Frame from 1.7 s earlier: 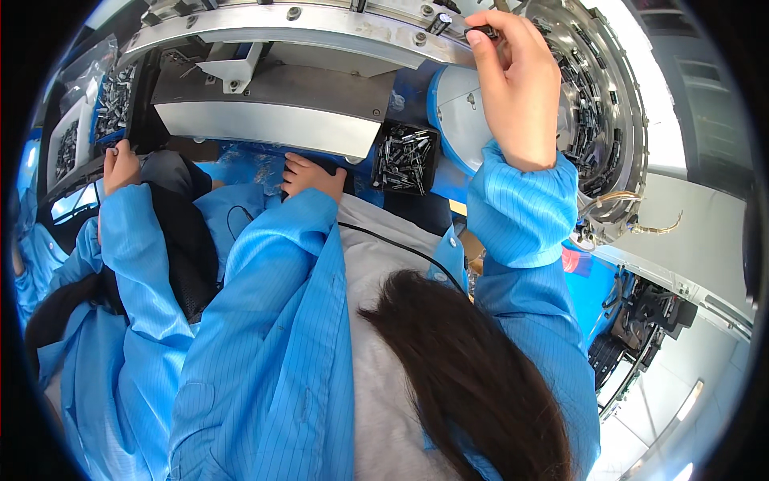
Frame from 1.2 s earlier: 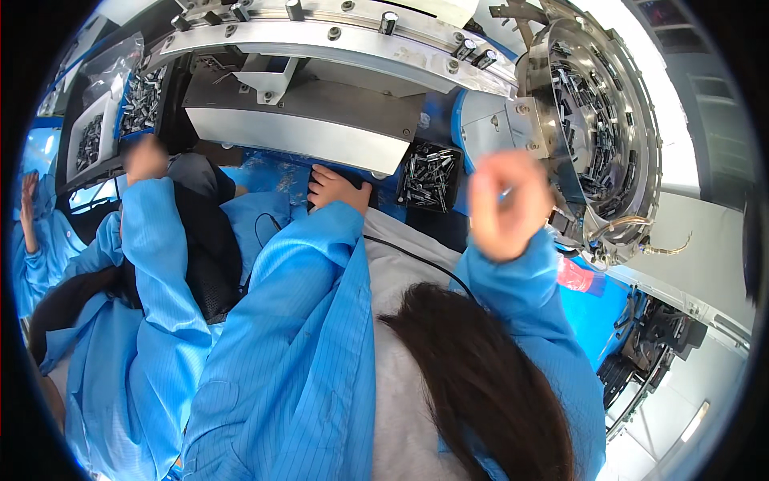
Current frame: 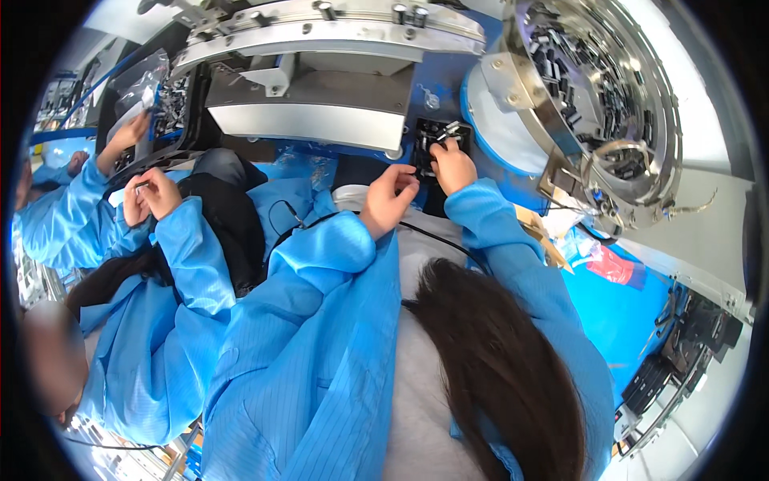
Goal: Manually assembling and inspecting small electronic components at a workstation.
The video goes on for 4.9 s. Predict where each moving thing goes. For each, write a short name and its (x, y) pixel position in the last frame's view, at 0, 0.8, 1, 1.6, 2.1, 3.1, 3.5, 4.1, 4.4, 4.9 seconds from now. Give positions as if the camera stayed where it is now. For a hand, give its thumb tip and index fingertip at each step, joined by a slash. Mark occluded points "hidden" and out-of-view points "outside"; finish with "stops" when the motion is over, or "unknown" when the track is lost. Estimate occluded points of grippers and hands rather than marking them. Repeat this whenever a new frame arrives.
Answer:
black cylindrical capacitor: hidden (436, 149) (430, 86) (419, 7) (400, 17) hidden hidden hidden hidden hidden
black cylindrical capacitor: hidden hidden (452, 163) (441, 171) (443, 165) (446, 161) (448, 163) (460, 140) (404, 0) outside
left hand: (414, 185)/(411, 169) (432, 153)/(436, 142) (415, 96)/(432, 68) (407, 1)/outside (397, 14)/(405, 10) outside (398, 4)/outside (453, 139)/(461, 123) outside outside
right hand: (436, 163)/(433, 152) (446, 158)/(445, 147) (454, 156)/(450, 148) (445, 161)/(442, 154) (450, 151)/(442, 141) (454, 155)/(431, 121) (457, 156)/(438, 121) (473, 151)/(468, 91) (436, 153)/(437, 148) (432, 156)/(431, 150)

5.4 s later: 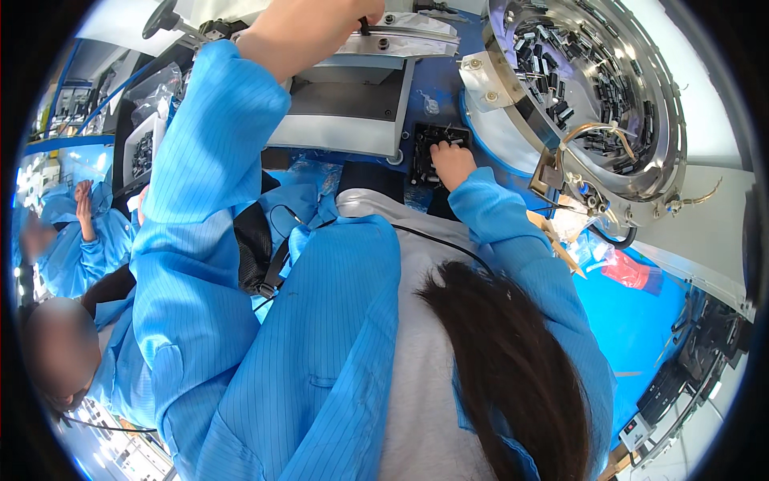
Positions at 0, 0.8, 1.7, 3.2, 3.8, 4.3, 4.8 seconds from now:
black cylindrical capacitor: hidden (457, 141) (433, 127) (390, 23) (378, 26) hidden hidden
left hand: (352, 27)/(365, 22) (405, 120)/(423, 101) (426, 135)/(431, 114) (385, 29)/(379, 14) (395, 151)/(404, 136) (418, 185)/(421, 174) (425, 172)/(428, 167)
right hand: (440, 158)/(438, 151) (446, 141)/(445, 135) (440, 135)/(445, 114) (433, 181)/(437, 153) (434, 162)/(433, 153) (440, 145)/(442, 136) (451, 129)/(447, 127)

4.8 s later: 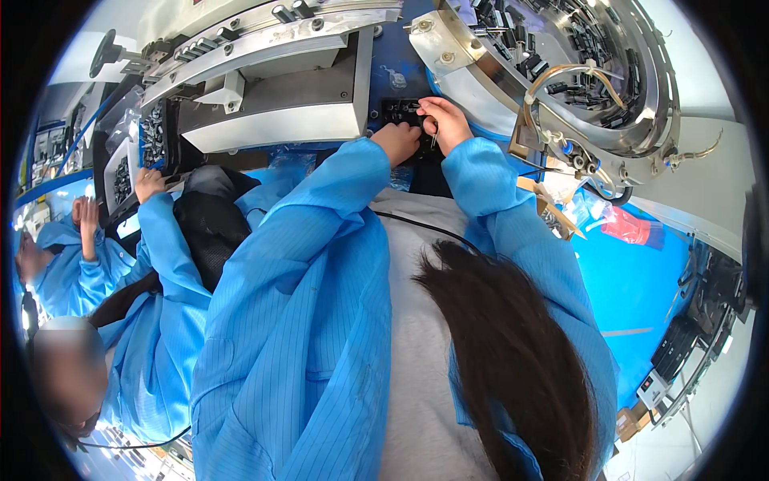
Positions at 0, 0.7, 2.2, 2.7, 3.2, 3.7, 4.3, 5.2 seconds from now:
black cylindrical capacitor: (419, 108) (427, 114) (469, 146) (463, 147) (448, 151) (448, 152) (425, 150) (426, 135)
black cylindrical capacitor: hidden hidden outside outside outside outside (360, 2) (350, 2)
left hand: (402, 149)/(406, 144) (408, 146)/(410, 140) (378, 1)/outside (385, 0)/outside (388, 0)/outside outside (383, 0)/outside (424, 145)/(415, 134)
right hand: (423, 102)/(418, 100) (440, 111)/(424, 107) (480, 145)/(466, 138) (474, 147)/(460, 139) (459, 149)/(444, 142) (458, 151)/(445, 143) (429, 151)/(417, 144) (436, 131)/(421, 124)

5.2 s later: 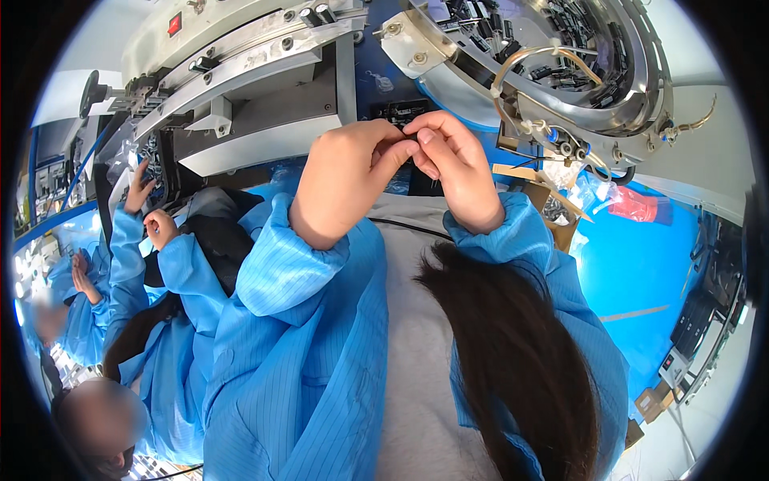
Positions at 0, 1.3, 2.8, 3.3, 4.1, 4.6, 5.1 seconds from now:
black cylindrical capacitor: (410, 138) (392, 130) (383, 196) (377, 119) (368, 5) (354, 9) (328, 15)
black cylindrical capacitor: hidden (407, 139) (384, 218) hidden hidden hidden hidden
left hand: (409, 149)/(399, 138) (388, 151)/(396, 139) (379, 210)/(391, 190) (361, 73)/(360, 55) (354, 9)/outside (335, 9)/outside (311, 12)/(307, 7)
right hand: (419, 133)/(404, 128) (419, 154)/(405, 105) (430, 234)/(384, 229) (450, 178)/(413, 173) (465, 170)/(433, 156) (463, 167)/(433, 152) (451, 168)/(428, 153)

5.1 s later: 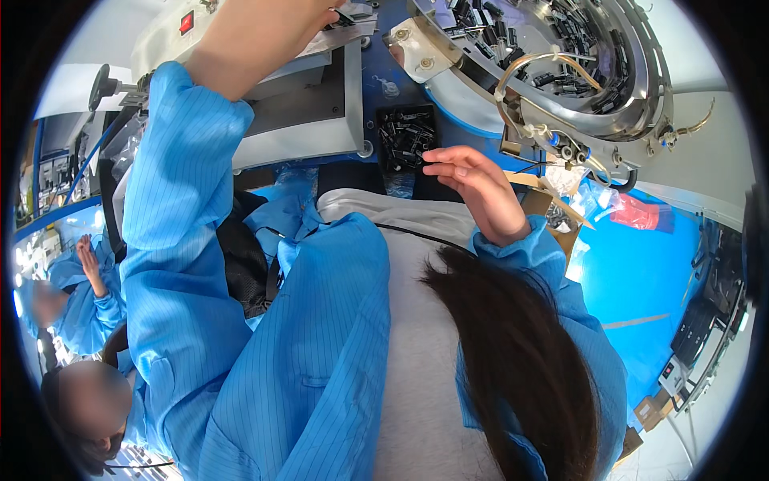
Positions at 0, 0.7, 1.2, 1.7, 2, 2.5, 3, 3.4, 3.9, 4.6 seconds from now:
black cylindrical capacitor: (342, 18) (315, 23) (315, 23) (315, 23) hidden hidden hidden hidden hidden hidden
black cylindrical capacitor: hidden hidden (379, 136) (331, 7) (312, 10) (312, 10) hidden hidden hidden hidden
black cylindrical capacitor: hidden hidden hidden hidden hidden (373, 151) (348, 81) (322, 14) (311, 12) hidden
left hand: (327, 14)/(324, 8) (393, 127)/(405, 112) (411, 144)/(407, 136) (418, 137)/(413, 134) (414, 145)/(409, 138) (370, 161)/(370, 148) (300, 5)/outside (316, 10)/(303, 5) (314, 12)/(300, 7) (398, 177)/(406, 165)
right hand: (457, 171)/(435, 156) (413, 132)/(413, 129) (381, 140)/(376, 118) (338, 13)/outside (315, 9)/outside (314, 15)/(325, 4) (383, 162)/(374, 140) (411, 150)/(410, 135) (408, 139)/(410, 134) (423, 129)/(415, 115)

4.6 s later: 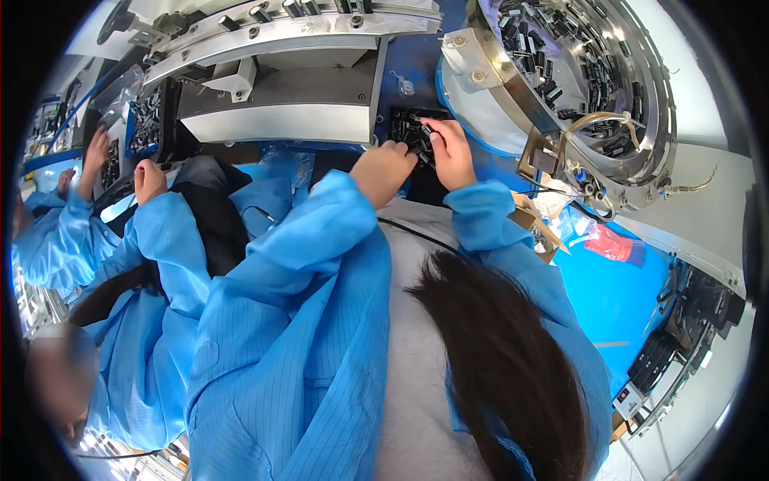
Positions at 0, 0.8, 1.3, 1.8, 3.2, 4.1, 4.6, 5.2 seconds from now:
black cylindrical capacitor: (427, 129) outside (373, 3) hidden hidden hidden hidden hidden
black cylindrical capacitor: hidden hidden (406, 166) hidden (363, 3) hidden hidden hidden
black cylindrical capacitor: hidden hidden hidden hidden (422, 104) (364, 2) (357, 4) (357, 4)
left hand: (399, 177)/(409, 167) (408, 167)/(417, 159) (402, 170)/(407, 160) outside (412, 107)/(423, 83) outside (394, 167)/(401, 157) (414, 146)/(411, 131)
right hand: (432, 134)/(427, 119) outside (390, 10)/outside (422, 160)/(419, 143) (439, 123)/(432, 123) (401, 130)/(400, 124) (394, 128)/(392, 121) (418, 156)/(420, 134)

